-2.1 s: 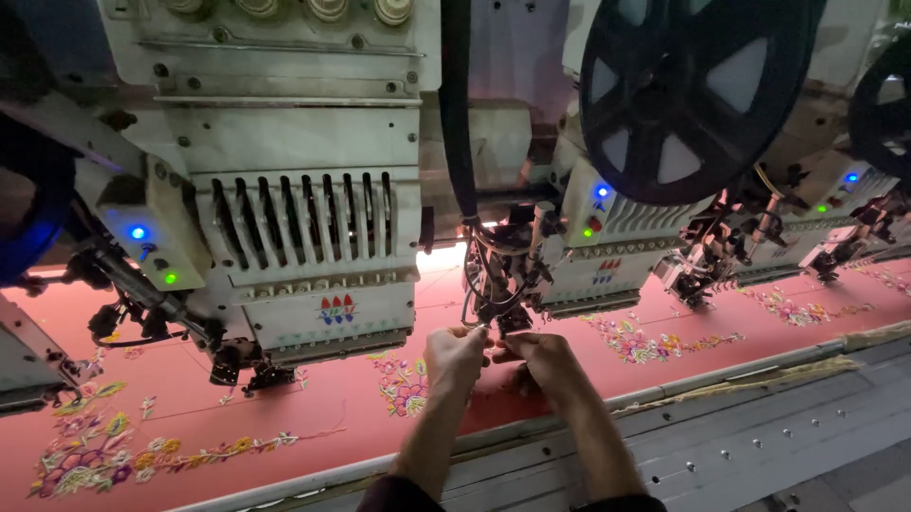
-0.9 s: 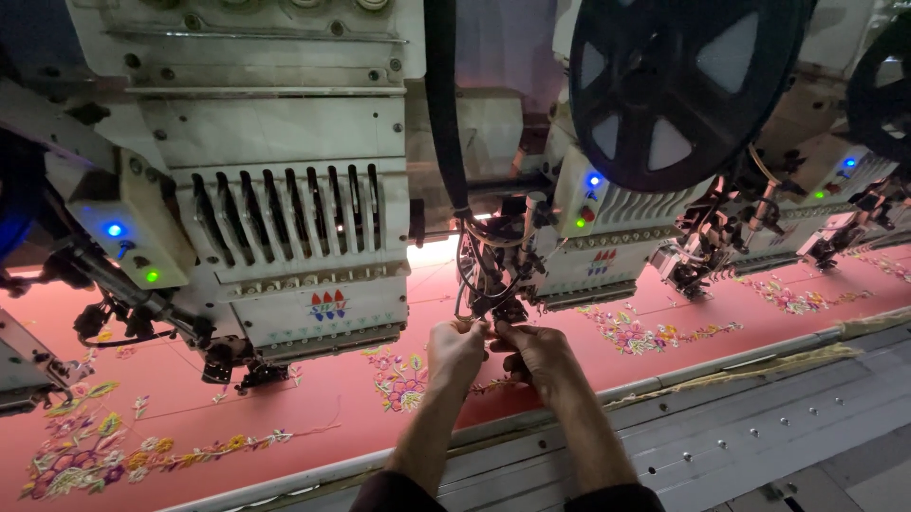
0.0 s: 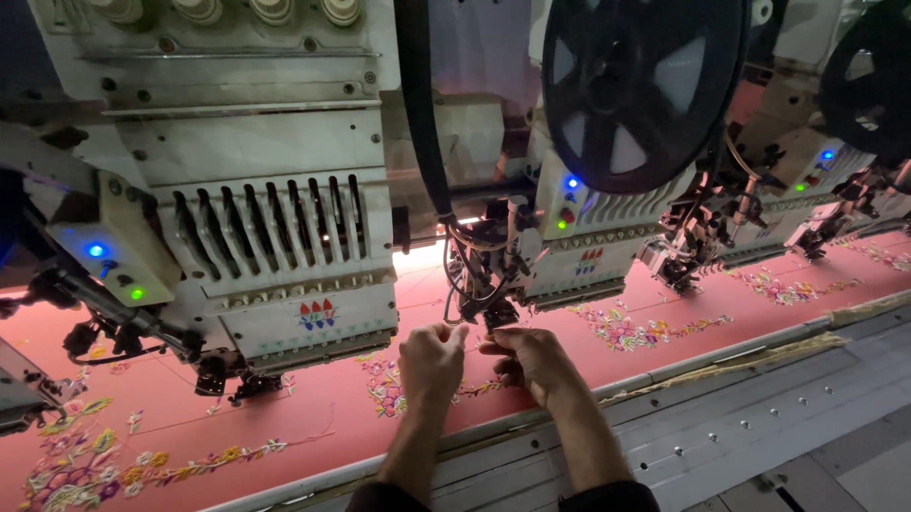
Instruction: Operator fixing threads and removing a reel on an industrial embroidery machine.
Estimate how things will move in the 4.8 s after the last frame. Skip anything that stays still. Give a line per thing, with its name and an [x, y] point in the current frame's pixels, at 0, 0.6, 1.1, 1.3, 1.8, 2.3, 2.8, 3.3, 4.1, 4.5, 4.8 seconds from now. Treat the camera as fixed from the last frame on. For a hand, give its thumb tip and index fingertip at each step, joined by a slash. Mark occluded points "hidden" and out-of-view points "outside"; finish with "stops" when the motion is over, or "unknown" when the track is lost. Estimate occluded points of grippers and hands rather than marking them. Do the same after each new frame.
left hand: [465, 335]/[467, 345] [474, 331]/[474, 339] [476, 325]/[479, 336] [477, 328]/[477, 327] [477, 327]/[467, 319] [479, 327]/[467, 318] [481, 318]/[473, 332] [483, 319]/[468, 323] [484, 320]/[475, 330] [487, 327]/[482, 329] [487, 327]/[481, 325]
right hand: [492, 332]/[487, 336] [488, 325]/[484, 339] [482, 325]/[485, 339] [484, 325]/[486, 339] [485, 324]/[488, 339] [486, 327]/[486, 341] [494, 359]/[513, 311] [509, 341]/[506, 307] [497, 350]/[495, 316] [502, 348]/[486, 333] [521, 350]/[525, 307]

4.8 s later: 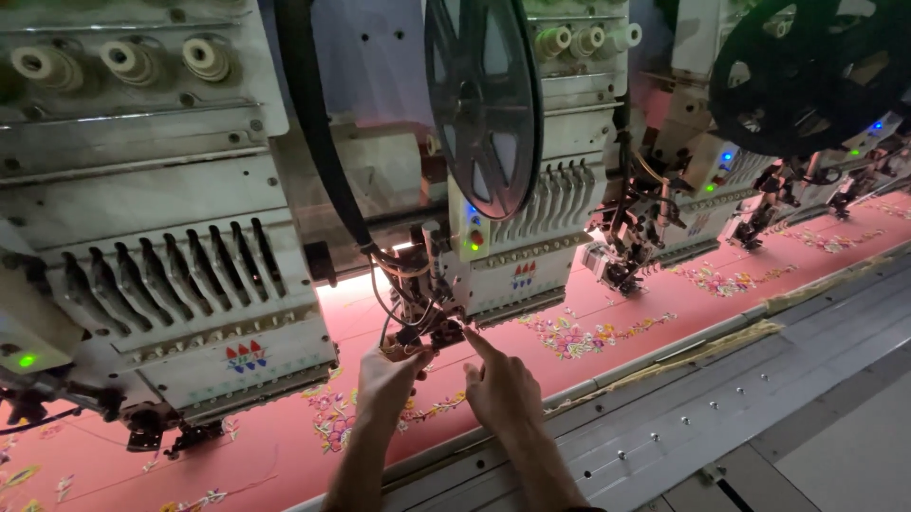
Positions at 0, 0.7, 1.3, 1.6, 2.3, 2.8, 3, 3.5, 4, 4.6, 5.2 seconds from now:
left hand: [432, 352]/[426, 350] [430, 360]/[434, 361] [421, 346]/[417, 372] [435, 366]/[410, 394] [429, 371]/[415, 389] [429, 376]/[415, 398] [438, 382]/[422, 406] [446, 381]/[440, 394] [454, 356]/[462, 329] stops
right hand: [468, 371]/[470, 328] [466, 352]/[462, 350] [492, 271]/[481, 231] [490, 284]/[478, 225] [503, 278]/[483, 243] [497, 281]/[481, 242] [498, 280]/[481, 241] [495, 275]/[479, 236] [498, 283]/[479, 238] [503, 286]/[479, 243] [495, 284]/[474, 244]

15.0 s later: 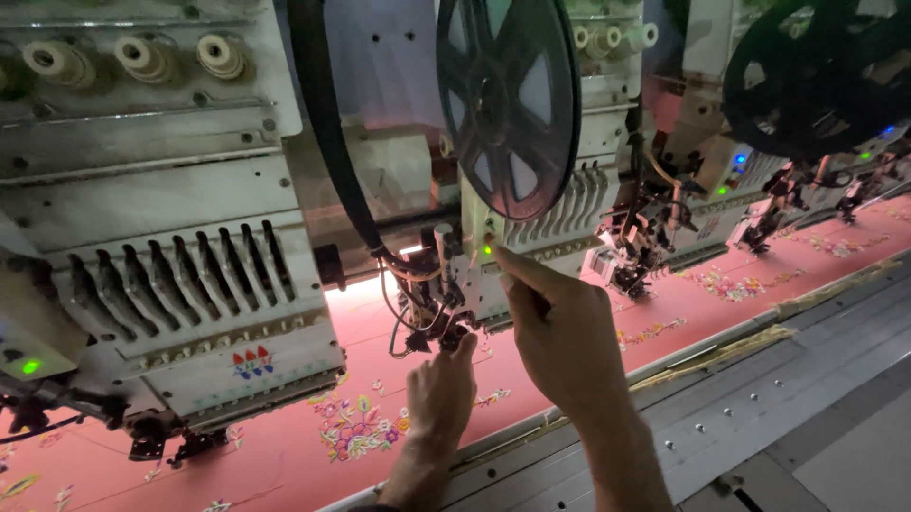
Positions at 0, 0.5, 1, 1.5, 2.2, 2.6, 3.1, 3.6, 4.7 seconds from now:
left hand: [468, 357]/[471, 340] [466, 357]/[472, 344] [408, 277]/[420, 257] [433, 307]/[415, 299] [427, 297]/[420, 292] [403, 405]/[387, 429] [479, 395]/[456, 357] [448, 390]/[443, 346] [457, 395]/[451, 349]
right hand: [510, 281]/[495, 243] [508, 283]/[490, 238] [506, 282]/[494, 275] [494, 300]/[489, 307] [470, 393]/[477, 373] [474, 391]/[480, 366] [479, 394]/[478, 370] [478, 392]/[472, 362] [467, 322]/[459, 309]

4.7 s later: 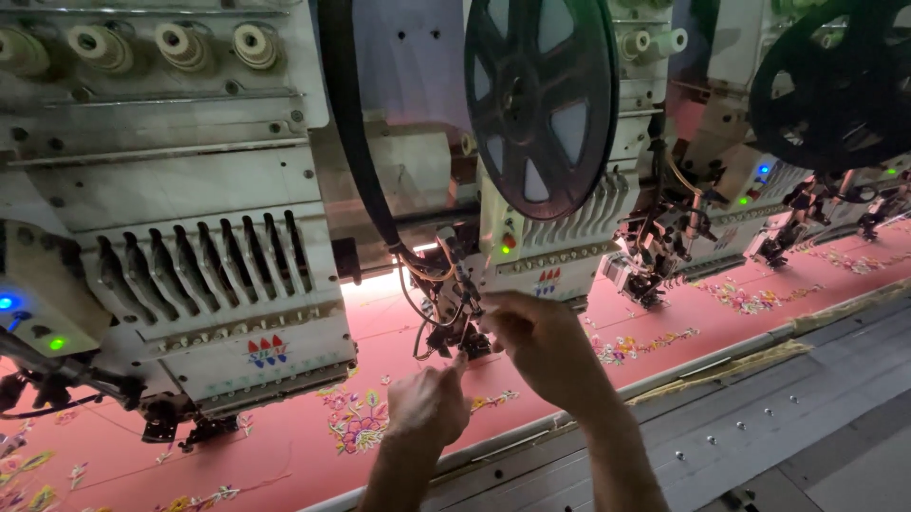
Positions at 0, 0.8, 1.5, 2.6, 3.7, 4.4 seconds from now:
black plastic sequin reel: [537, 92] [537, 92] [529, 98] [514, 90] [449, 203] [560, 137]
left hand: [467, 395]/[462, 349] [486, 403]/[459, 393] [450, 162]/[474, 147] [474, 100]/[489, 94] [350, 283]/[307, 225] [411, 335]/[423, 328]
right hand: [482, 322]/[474, 308] [480, 307]/[486, 320] [496, 206]/[517, 198] [509, 176]/[511, 153] [510, 267]/[515, 254] [568, 256]/[581, 229]

